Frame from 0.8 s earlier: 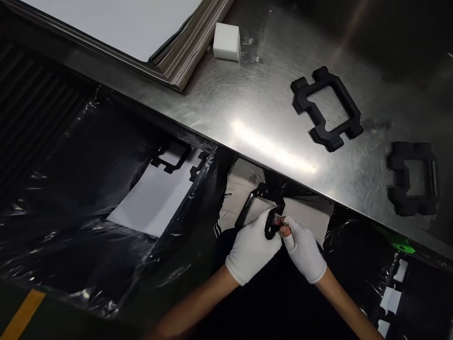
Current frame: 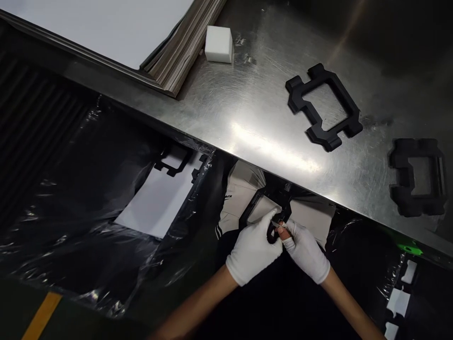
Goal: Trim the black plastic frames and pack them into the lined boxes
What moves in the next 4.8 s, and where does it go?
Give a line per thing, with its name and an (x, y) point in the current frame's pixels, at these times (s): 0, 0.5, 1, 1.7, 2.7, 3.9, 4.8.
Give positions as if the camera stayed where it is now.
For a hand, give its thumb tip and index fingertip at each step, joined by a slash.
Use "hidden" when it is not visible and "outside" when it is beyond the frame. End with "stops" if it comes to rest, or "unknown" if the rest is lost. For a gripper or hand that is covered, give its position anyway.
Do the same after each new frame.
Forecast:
black plastic frame: (265, 210) (265, 205) (261, 198) (263, 201) (259, 205) (257, 209) (274, 214)
slim utility knife: (280, 225) (285, 220) (284, 217) (284, 222) (278, 226) (268, 229) (275, 233)
left hand: (276, 235)/(277, 210) (280, 231)/(280, 212) (275, 218)/(274, 204) (275, 224)/(271, 202) (272, 226)/(268, 204) (265, 239)/(269, 225) (276, 242)/(279, 238)
right hand: (279, 227)/(279, 237) (284, 223)/(281, 232) (285, 221)/(287, 234) (282, 226)/(286, 239) (276, 230)/(278, 240) (266, 231)/(271, 243) (273, 233)/(271, 239)

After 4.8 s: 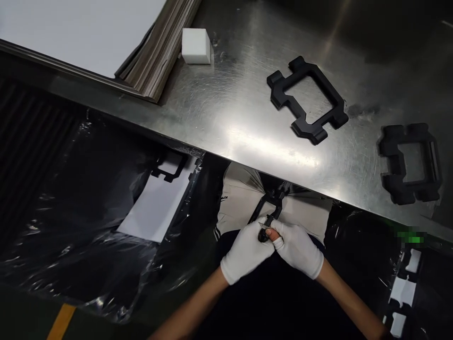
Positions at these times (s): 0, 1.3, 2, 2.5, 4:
black plastic frame: (268, 212) (262, 219) (254, 219) (254, 218) (250, 213)
slim utility knife: (270, 230) (276, 238) (273, 240) (273, 239) (296, 230)
left hand: (271, 239)/(274, 235) (271, 246)/(268, 240) (267, 238)/(262, 234) (268, 237)/(262, 231) (262, 225)/(260, 234)
right hand: (267, 231)/(267, 237) (279, 239)/(286, 254) (275, 242)/(279, 254) (276, 241)/(279, 251) (295, 234)/(296, 248)

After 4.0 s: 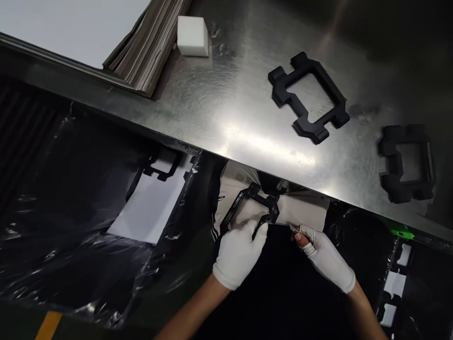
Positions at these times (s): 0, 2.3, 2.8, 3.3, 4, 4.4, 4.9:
black plastic frame: (249, 213) hidden (265, 178) (279, 177) (364, 170) (342, 174) (273, 131)
slim utility knife: (297, 230) hidden (369, 148) stops
left hand: (262, 225)/(259, 234) (120, 62)/(91, 49) (110, 62)/(87, 47) (112, 39)/(110, 58) (91, 54)/(85, 48) (52, 16)/(78, 47) outside/(64, 25)

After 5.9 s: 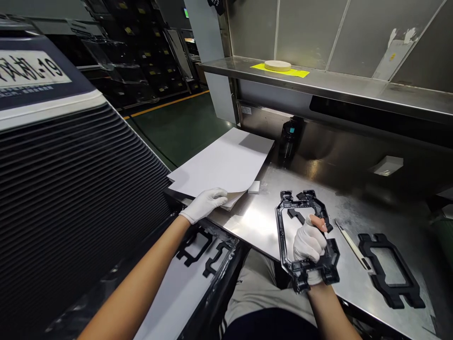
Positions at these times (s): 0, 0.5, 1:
black plastic frame: (304, 240) (278, 245) (231, 265)
left hand: (230, 199)/(226, 203) (214, 213)/(214, 210) (230, 282)/(237, 280)
right hand: (319, 220)/(326, 233) (275, 225)/(266, 237) (255, 199)/(259, 196)

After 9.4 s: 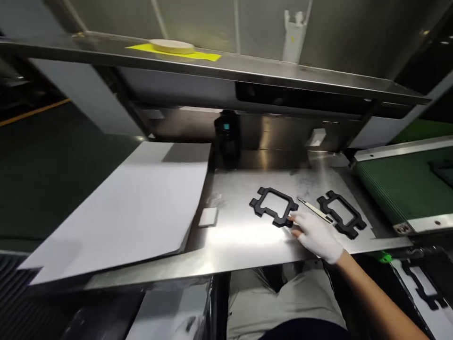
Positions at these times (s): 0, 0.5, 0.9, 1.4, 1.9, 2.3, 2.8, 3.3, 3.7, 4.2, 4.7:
black plastic frame: (274, 207) (249, 266) (274, 276) (309, 289) (313, 287) (311, 293) (297, 330) (284, 329) (282, 327) (285, 323) (285, 321)
slim utility knife: (316, 211) (316, 211) (305, 212) (340, 316) (325, 313) (320, 318) outside (313, 331) outside outside outside
right hand: (294, 229)/(288, 222) (257, 303)/(259, 293) (310, 212)/(307, 213) (342, 314)/(350, 335) (327, 308)/(338, 331) (322, 316)/outside outside (315, 337)/outside outside outside (313, 338)/outside

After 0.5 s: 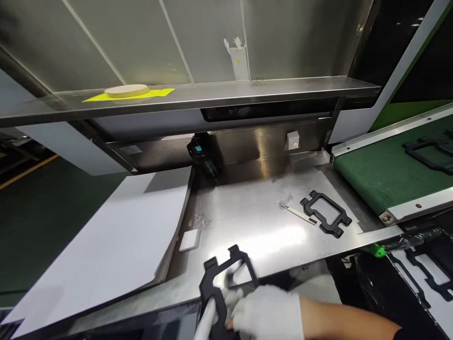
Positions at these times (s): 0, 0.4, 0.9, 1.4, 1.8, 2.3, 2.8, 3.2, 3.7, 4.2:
black plastic frame: (228, 288) (253, 295) (288, 304) (293, 301) (289, 308) outside outside outside outside outside
slim utility knife: (300, 214) (288, 218) (320, 329) (306, 327) (301, 334) outside outside outside outside outside
right hand: (236, 328)/(240, 315) (294, 218)/(291, 219) (318, 327)/outside (305, 323)/outside (300, 332)/outside outside outside outside outside outside

